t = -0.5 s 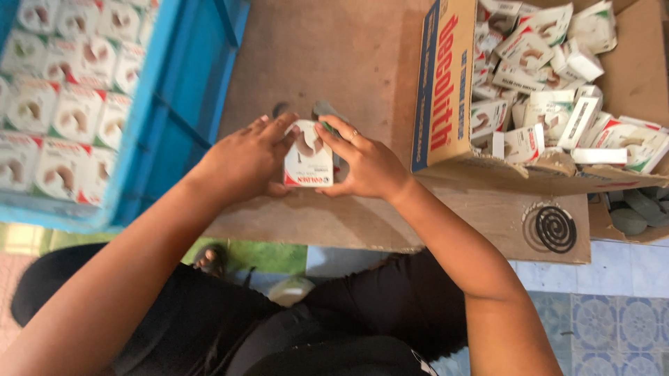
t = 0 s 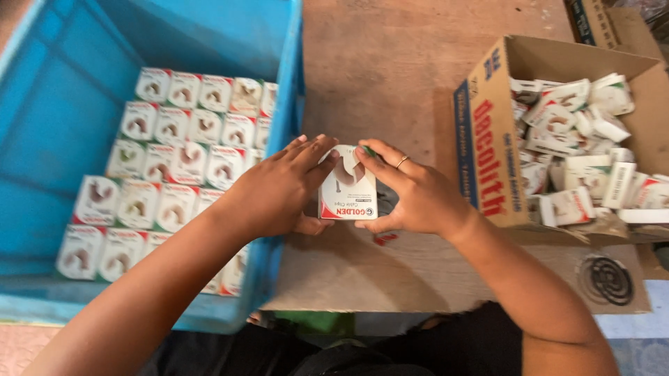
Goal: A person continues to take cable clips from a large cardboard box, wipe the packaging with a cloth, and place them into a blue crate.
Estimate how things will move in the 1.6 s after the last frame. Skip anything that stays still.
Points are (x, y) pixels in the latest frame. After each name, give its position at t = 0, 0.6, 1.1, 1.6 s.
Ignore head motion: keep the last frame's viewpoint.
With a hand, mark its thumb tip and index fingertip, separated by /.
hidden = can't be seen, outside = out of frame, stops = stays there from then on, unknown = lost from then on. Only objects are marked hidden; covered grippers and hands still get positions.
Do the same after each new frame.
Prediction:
white cable clip box: (348, 184) (157, 101) (153, 128) (153, 152)
left hand: (327, 230)/(333, 162) (144, 148)/(138, 85) (144, 160)/(144, 122) (150, 172)/(144, 149)
right hand: (365, 228)/(359, 154) (178, 141)/(165, 76) (164, 159)/(155, 112) (151, 174)/(154, 131)

